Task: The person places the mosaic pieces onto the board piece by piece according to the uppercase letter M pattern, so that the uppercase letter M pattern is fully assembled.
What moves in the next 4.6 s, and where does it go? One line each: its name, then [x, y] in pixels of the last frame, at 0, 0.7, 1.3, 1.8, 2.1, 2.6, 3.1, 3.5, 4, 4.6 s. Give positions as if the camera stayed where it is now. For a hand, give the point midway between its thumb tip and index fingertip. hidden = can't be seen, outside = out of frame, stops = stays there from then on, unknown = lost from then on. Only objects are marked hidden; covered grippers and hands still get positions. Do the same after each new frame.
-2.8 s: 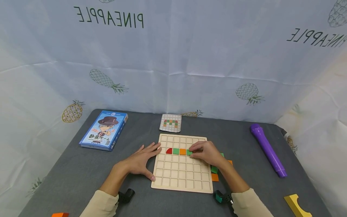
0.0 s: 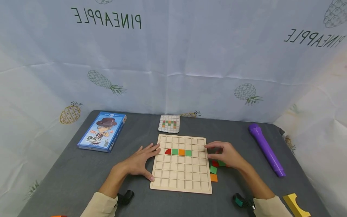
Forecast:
red quarter-circle tile: [215, 164] [215, 164] [216, 165] [216, 165] [216, 165] [216, 161] [211, 159] [206, 158] [198, 154] [196, 154]
right hand: [206, 154] [215, 166] [214, 168] [214, 169] [214, 168] [213, 164] [209, 162] [203, 160] [196, 157] [194, 157]

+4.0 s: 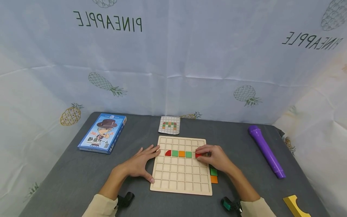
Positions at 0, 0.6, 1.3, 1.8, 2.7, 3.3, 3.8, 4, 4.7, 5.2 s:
right hand: [197, 158] [194, 158] [194, 159] [194, 159] [194, 159] [196, 158] [209, 159] [213, 164] [214, 176] [214, 177]

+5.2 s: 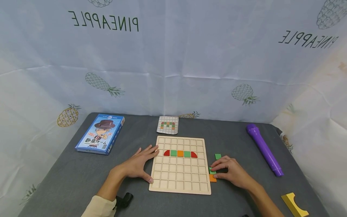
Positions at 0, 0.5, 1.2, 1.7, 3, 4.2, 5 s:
green square tile: [213, 171] [213, 171] [205, 166] [190, 164] [167, 160] stops
right hand: [212, 176] [212, 177] [205, 169] [190, 167] [165, 163] [164, 164] [170, 161]

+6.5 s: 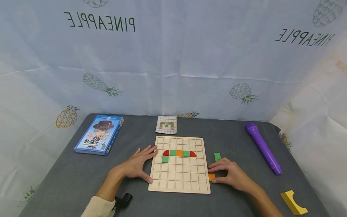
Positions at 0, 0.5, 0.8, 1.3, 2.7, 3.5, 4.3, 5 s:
orange square tile: [212, 177] [212, 177] [212, 175] [210, 167] [175, 163] [165, 166] stops
right hand: [211, 179] [211, 180] [211, 179] [210, 171] [175, 168] [164, 170] stops

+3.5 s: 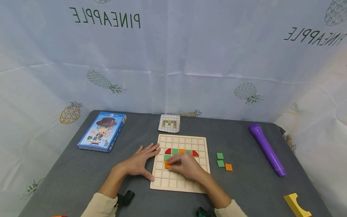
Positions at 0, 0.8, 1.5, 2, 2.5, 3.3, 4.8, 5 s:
right hand: [167, 169] [166, 170] [166, 170] [166, 170] [166, 170] [194, 162] [219, 159] [219, 160]

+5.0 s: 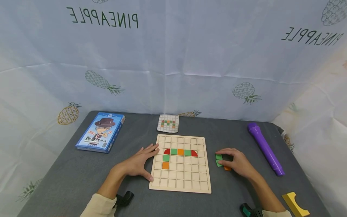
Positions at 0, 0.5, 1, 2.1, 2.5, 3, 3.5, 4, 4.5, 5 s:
green square tile: [219, 157] [220, 159] [220, 157] [209, 156] [204, 156] [193, 156] [184, 159] [181, 159] stops
right hand: [218, 159] [219, 162] [218, 160] [209, 161] [204, 160] [193, 159] [183, 163] [180, 163] stops

